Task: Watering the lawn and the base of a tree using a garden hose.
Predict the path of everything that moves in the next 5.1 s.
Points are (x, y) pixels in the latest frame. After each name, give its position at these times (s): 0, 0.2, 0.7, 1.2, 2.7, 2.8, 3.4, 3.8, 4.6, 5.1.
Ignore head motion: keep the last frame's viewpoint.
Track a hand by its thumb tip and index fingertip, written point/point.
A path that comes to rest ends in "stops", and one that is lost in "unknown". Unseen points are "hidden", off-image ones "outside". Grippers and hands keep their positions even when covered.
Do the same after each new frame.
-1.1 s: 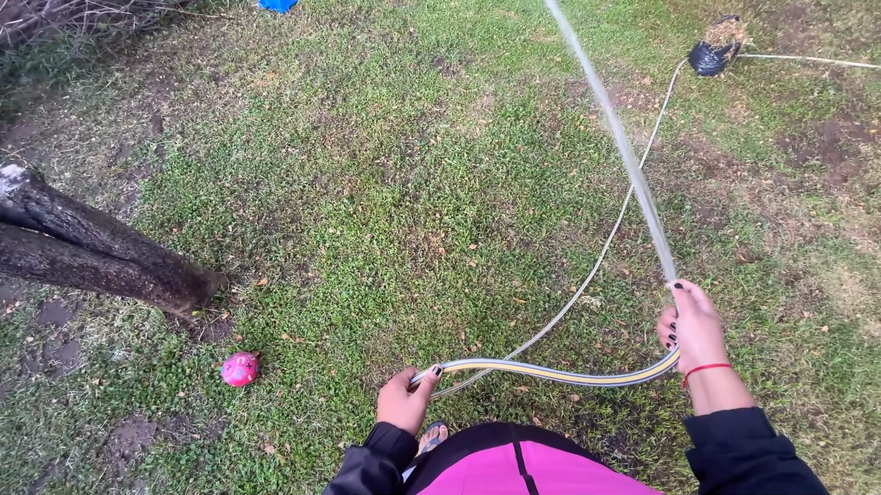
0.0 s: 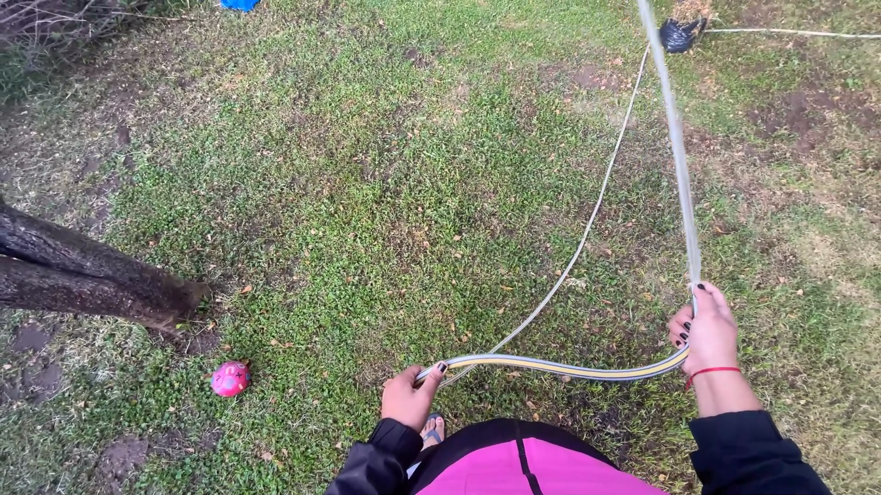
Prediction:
striped garden hose: (553, 367) (554, 367) (556, 365) (558, 367) (561, 378) (563, 379) (564, 378) (566, 376) (567, 378) (569, 385)
left hand: (440, 368)/(434, 388) (441, 368)/(434, 389) (442, 366)/(434, 388) (443, 366)/(436, 388) (453, 368)/(442, 387) (454, 368)/(440, 388) (453, 366)/(447, 384) (456, 361)/(447, 380) stops
right hand: (698, 289)/(694, 280) (699, 291)/(692, 289) (705, 290)/(697, 283) (702, 290)/(694, 285) (714, 322)/(706, 318) (716, 327)/(714, 324) (724, 330)/(718, 328) (724, 327)/(720, 324) (719, 330)/(716, 327) (713, 340)/(706, 336)

